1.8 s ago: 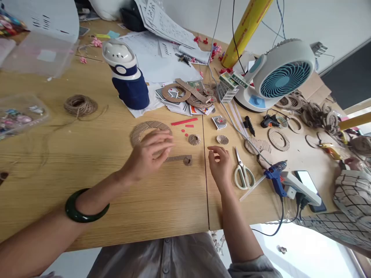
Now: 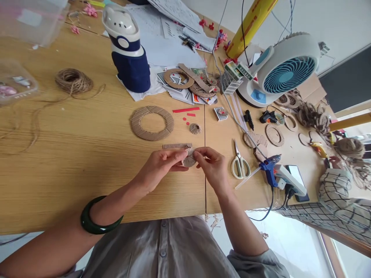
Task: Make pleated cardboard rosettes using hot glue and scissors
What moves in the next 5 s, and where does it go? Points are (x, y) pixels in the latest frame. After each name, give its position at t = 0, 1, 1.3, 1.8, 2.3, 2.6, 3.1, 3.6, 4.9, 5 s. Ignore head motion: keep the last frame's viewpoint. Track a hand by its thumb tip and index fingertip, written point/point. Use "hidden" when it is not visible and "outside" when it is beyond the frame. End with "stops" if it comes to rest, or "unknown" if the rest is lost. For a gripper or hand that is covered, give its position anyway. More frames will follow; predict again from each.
wide pleated cardboard rosette: (189, 158) (188, 177) (180, 174) (174, 169) (172, 166) (178, 169) (179, 172) (179, 167) (174, 160) (174, 165)
blue hot glue gun: (270, 167) (270, 167) (270, 167) (268, 166) (262, 165) (255, 165) (200, 158) (199, 154) (208, 161) (205, 162)
left hand: (188, 151)/(194, 154) (193, 173)/(190, 170) (184, 170)/(180, 168) (178, 166)/(175, 164) (178, 163)/(173, 158) (184, 166)/(180, 162) (182, 165)/(184, 166) (183, 163)/(187, 165) (177, 159)/(173, 166) (176, 161)/(173, 163)
right hand: (193, 152)/(192, 154) (191, 171)/(189, 171) (237, 166)/(234, 164) (262, 174)/(271, 167) unknown

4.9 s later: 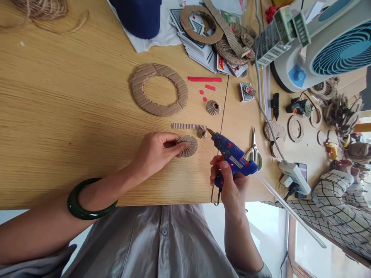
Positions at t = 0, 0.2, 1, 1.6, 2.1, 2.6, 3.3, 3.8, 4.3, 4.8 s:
blue hot glue gun: (232, 156) (227, 156) (213, 169) (206, 159) (205, 156) (206, 159) (207, 161) (207, 164) (206, 166) (205, 168)
left hand: (191, 145)/(184, 153) (188, 147)/(184, 149) (182, 152)/(187, 140) (186, 150)/(191, 133) (188, 149)/(190, 138) (182, 149)/(192, 135) stops
right hand: (222, 159)/(214, 162) (217, 160)/(210, 164) (205, 174)/(204, 178) (202, 165)/(202, 171) (201, 163)/(200, 165) (198, 166)/(201, 164) (199, 168)/(203, 176) (200, 171)/(203, 177) (199, 174)/(202, 181) (197, 175)/(201, 181)

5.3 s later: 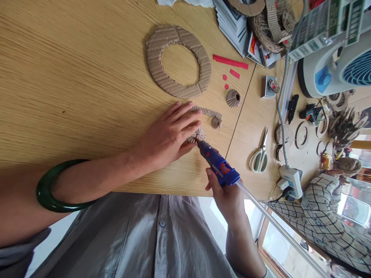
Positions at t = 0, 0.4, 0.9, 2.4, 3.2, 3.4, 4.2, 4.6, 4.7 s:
blue hot glue gun: (219, 164) (219, 164) (222, 163) (225, 164) (229, 165) (229, 166) (225, 157) (222, 160) (224, 160)
left hand: (195, 140)/(205, 126) (194, 136)/(204, 126) (191, 135)/(200, 132) (191, 135)/(196, 128) (199, 140)/(204, 127) (197, 140)/(207, 130) stops
right hand: (207, 169)/(207, 173) (207, 168)/(206, 170) (208, 167)/(207, 176) (211, 170)/(212, 178) (215, 169)/(213, 175) (214, 169)/(213, 175) (212, 161)/(211, 170) (209, 164)/(209, 171) (210, 164)/(210, 172)

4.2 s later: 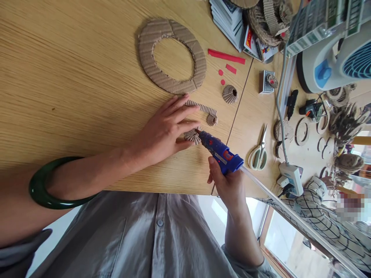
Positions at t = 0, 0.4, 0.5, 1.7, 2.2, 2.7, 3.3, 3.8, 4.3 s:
blue hot glue gun: (221, 153) (219, 156) (220, 157) (224, 154) (221, 155) (224, 158) (298, 173) (284, 161) (292, 168)
right hand: (208, 158)/(209, 167) (206, 161)/(206, 169) (207, 161)/(207, 169) (210, 159)/(212, 165) (208, 161)/(208, 166) (208, 163)/(208, 169) (285, 175)/(293, 174) (278, 169)/(294, 168) (240, 139)/(234, 136)

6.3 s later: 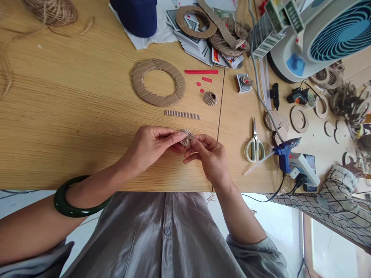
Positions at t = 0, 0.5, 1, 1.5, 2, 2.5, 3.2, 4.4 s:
wide pleated cardboard rosette: (185, 140) (185, 140) (185, 140) (184, 136) (183, 135) stops
small pleated cardboard rosette: (186, 137) (183, 153) (186, 137) (185, 136) (184, 136) (182, 134) stops
left hand: (188, 135)/(188, 139) (185, 149)/(182, 155) (184, 136)/(185, 136) (182, 133)/(184, 136) (179, 134)/(182, 134) (178, 134)/(182, 127) (177, 135)/(186, 132) (178, 133)/(185, 127)
right hand: (190, 139)/(191, 141) (184, 148)/(185, 151) (189, 133)/(190, 140) (191, 133)/(189, 139) (188, 134)/(188, 139) (187, 132)/(186, 138) (186, 132)/(185, 137) (190, 143)/(180, 132)

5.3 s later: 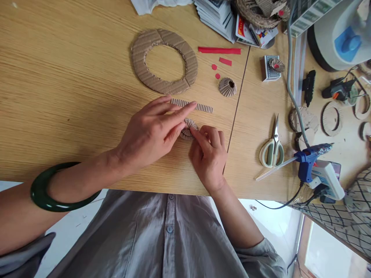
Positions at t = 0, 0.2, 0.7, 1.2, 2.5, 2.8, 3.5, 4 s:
small pleated cardboard rosette: (188, 127) (189, 128) (191, 128) (188, 128) (185, 128) (184, 126) (181, 130) hidden
left hand: (185, 122)/(204, 106) (183, 118)/(196, 112) (187, 128)/(193, 128) (188, 126)/(188, 125) (169, 144)/(178, 100) (164, 131)/(173, 92) (171, 138)/(187, 121) (196, 170)/(203, 125)
right hand: (199, 139)/(188, 128) (197, 140)/(186, 129) (202, 141)/(188, 128) (194, 143)/(185, 129) (177, 147)/(180, 128) (182, 144)/(178, 126) (199, 149)/(199, 119) (236, 142)/(222, 126)

